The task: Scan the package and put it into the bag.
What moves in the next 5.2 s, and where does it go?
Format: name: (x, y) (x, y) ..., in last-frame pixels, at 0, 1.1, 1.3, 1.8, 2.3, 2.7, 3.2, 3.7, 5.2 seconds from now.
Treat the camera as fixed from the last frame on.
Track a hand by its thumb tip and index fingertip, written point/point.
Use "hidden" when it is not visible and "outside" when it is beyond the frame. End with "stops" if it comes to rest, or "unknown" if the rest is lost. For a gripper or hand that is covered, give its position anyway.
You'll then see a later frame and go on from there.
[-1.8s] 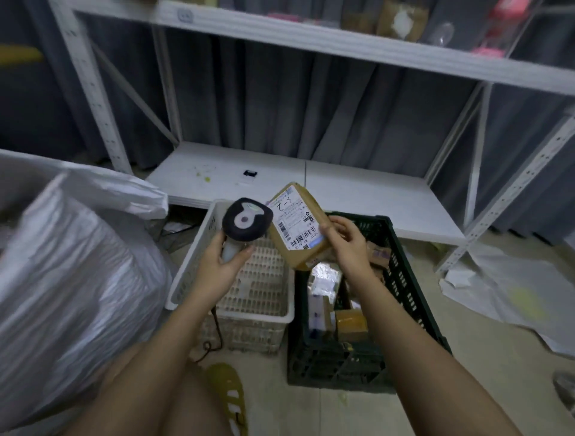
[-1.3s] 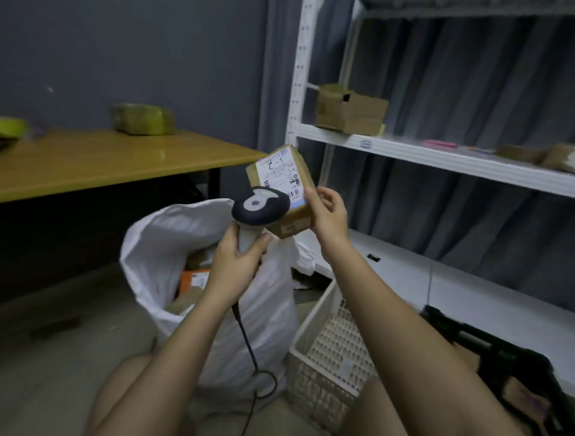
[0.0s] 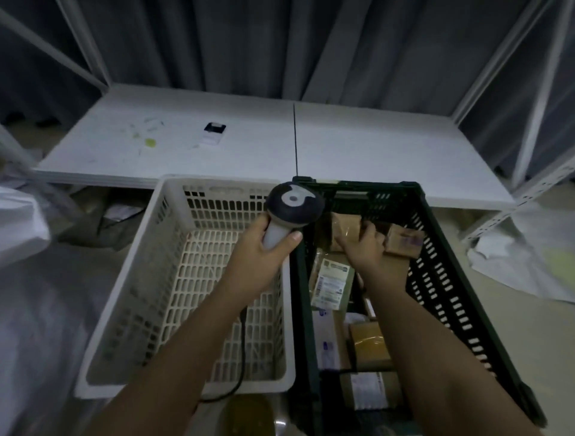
handheld barcode scanner: (292, 209) (246, 406) (240, 419) (259, 408) (263, 408) (253, 403) (236, 404) (241, 405) outside
taped cardboard package with handwritten label: (349, 236) (329, 434) outside (365, 416) outside outside outside (351, 433) outside
left hand: (299, 231)/(293, 212) outside/(250, 403) outside/(240, 417) outside/(259, 402) outside/(263, 406) outside/(252, 399) outside/(238, 408) outside/(242, 408) outside/(273, 434)
right hand: (337, 232)/(363, 221) outside/(342, 433) outside/(339, 408) (394, 406)/(389, 366) (360, 389)/(368, 363) (354, 414)/(330, 376) (342, 409)/(359, 378) outside/(385, 388) (379, 375)/(376, 333)

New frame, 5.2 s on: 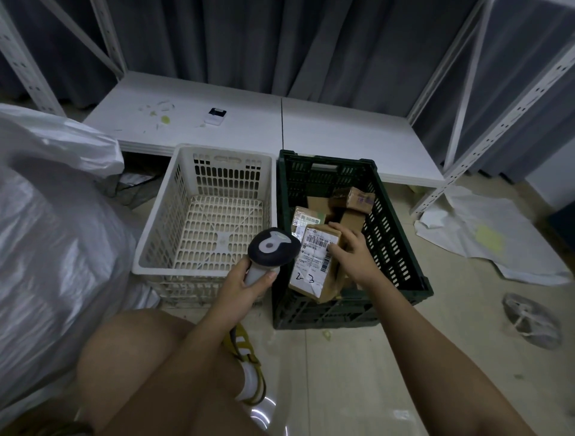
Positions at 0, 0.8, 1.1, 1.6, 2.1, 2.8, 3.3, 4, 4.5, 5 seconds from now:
handheld barcode scanner: (272, 251) (281, 255) (281, 255) (214, 174) hidden outside (260, 158) (262, 190) (282, 183) (273, 235)
taped cardboard package with handwritten label: (318, 262) (316, 262) (316, 261) (287, 191) (11, 14) outside stops
wide cardboard package with white and purple tape: hidden hidden hidden (305, 264) (305, 264) (305, 264) (305, 264) (310, 262) (328, 238) (327, 260)
left hand: (274, 271)/(270, 250) (282, 274)/(282, 272) (285, 273)/(283, 272) (224, 199)/(218, 186) unknown
right hand: (329, 243)/(329, 223) (330, 244)/(330, 223) (330, 245)/(330, 223) (301, 183)/(320, 154) outside (48, 134)/(36, 121) (315, 210)/(313, 208) (294, 255)/(313, 248) (337, 243)/(357, 226) (342, 238)/(359, 226)

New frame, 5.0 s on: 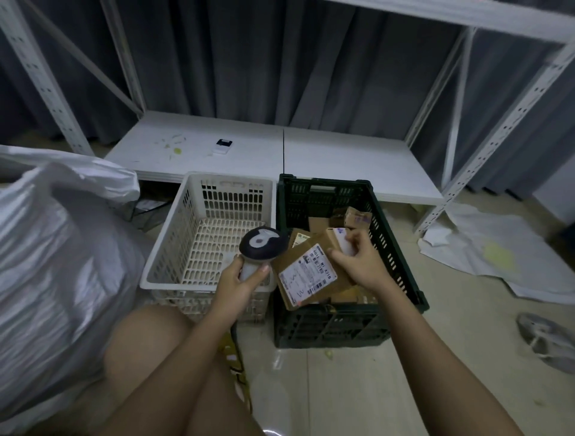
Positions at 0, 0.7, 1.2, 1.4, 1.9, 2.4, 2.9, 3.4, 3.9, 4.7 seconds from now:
handheld barcode scanner: (262, 247) (257, 252) (264, 255) (263, 254) (210, 198) outside hidden outside outside outside
white woven bag: (58, 279) (58, 279) (58, 279) (58, 279) (58, 279) (58, 279) (58, 279) outside outside outside
wide cardboard package with white and purple tape: (313, 270) (303, 250) (303, 248) (303, 248) (263, 208) outside outside outside stops
left hand: (267, 265)/(262, 250) (259, 272)/(258, 260) (263, 276)/(262, 262) (262, 275)/(262, 261) (219, 219)/(211, 201) outside unknown
right hand: (327, 250)/(344, 239) (315, 231)/(319, 220) (314, 226)/(318, 214) (314, 225)/(318, 214) (277, 195)/(290, 177) outside outside outside (18, 186)/(38, 156) outside

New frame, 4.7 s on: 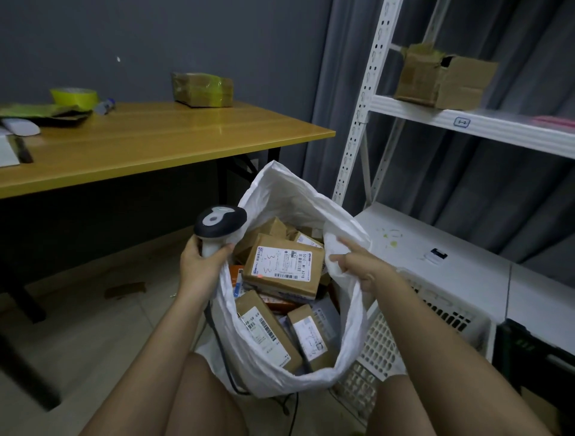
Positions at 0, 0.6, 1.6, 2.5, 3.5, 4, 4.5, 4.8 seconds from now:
handheld barcode scanner: (219, 226) (223, 230) (219, 232) (215, 203) (219, 196) (236, 144) (215, 145) (217, 159)
white woven bag: (292, 288) (297, 291) (295, 294) (295, 292) (298, 291) (292, 262) (291, 260) (295, 266)
left hand: (230, 243)/(213, 228) (233, 247)/(216, 230) (231, 246)/(213, 232) (237, 223)/(213, 206) (230, 217)/(213, 200) (250, 162)/(237, 153) (230, 164)/(214, 155) (230, 177)/(213, 166)
right hand: (338, 264)/(335, 240) (328, 272)/(346, 281) (332, 262)/(334, 257) (338, 247)/(346, 246) (341, 252)/(333, 250) (356, 167)/(346, 159) (380, 167)/(368, 163) (355, 177)/(373, 157)

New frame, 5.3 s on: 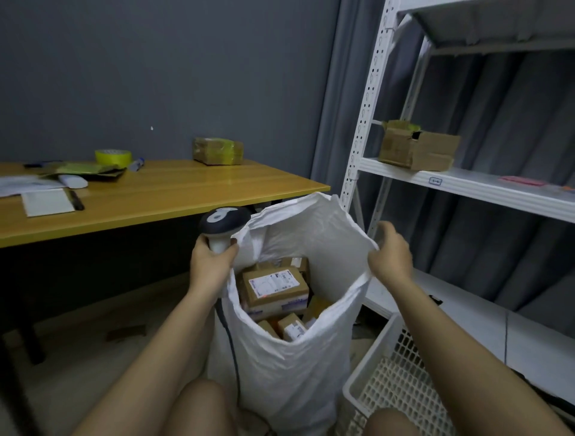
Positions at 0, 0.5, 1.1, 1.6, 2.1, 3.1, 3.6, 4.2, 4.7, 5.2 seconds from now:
handheld barcode scanner: (224, 224) (283, 265) (392, 291) (517, 334) (553, 413) outside outside outside outside outside
white woven bag: (292, 315) (281, 336) (365, 358) stops
left hand: (238, 239)/(222, 228) (299, 288)/(283, 275) (409, 316)/(392, 298) (534, 366)/(508, 334) outside/(546, 406) outside outside/(492, 428) outside outside outside
right hand: (376, 250)/(379, 223) (380, 291)/(390, 270) (425, 331)/(422, 320) (560, 383)/(547, 371) outside outside outside outside outside outside

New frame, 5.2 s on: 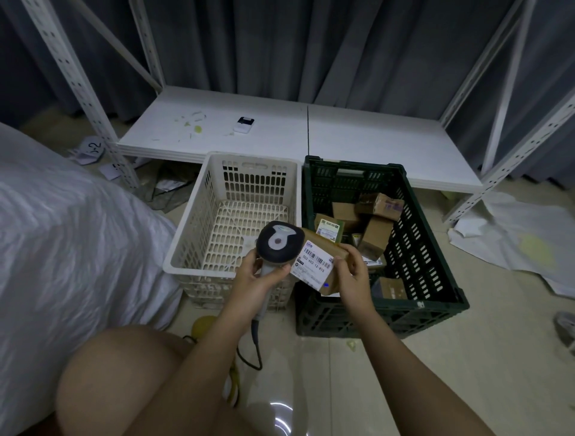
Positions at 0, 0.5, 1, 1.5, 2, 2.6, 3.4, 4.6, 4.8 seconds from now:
handheld barcode scanner: (279, 246) (292, 261) (293, 260) (291, 259) (186, 119) hidden hidden outside outside
white woven bag: (72, 252) (72, 252) (72, 252) (72, 252) (72, 252) (72, 252) (72, 252) outside outside
small cardboard package with yellow tape: (317, 262) (319, 248) (322, 245) (322, 243) (259, 159) hidden hidden outside outside
left hand: (290, 264)/(277, 244) (293, 277)/(293, 262) (293, 277)/(289, 256) (292, 277)/(287, 255) (207, 150)/(184, 121) unknown
right hand: (333, 255)/(336, 243) (341, 249)/(345, 236) (342, 246)/(344, 232) (340, 246)/(345, 231) (285, 161)/(305, 144) unknown

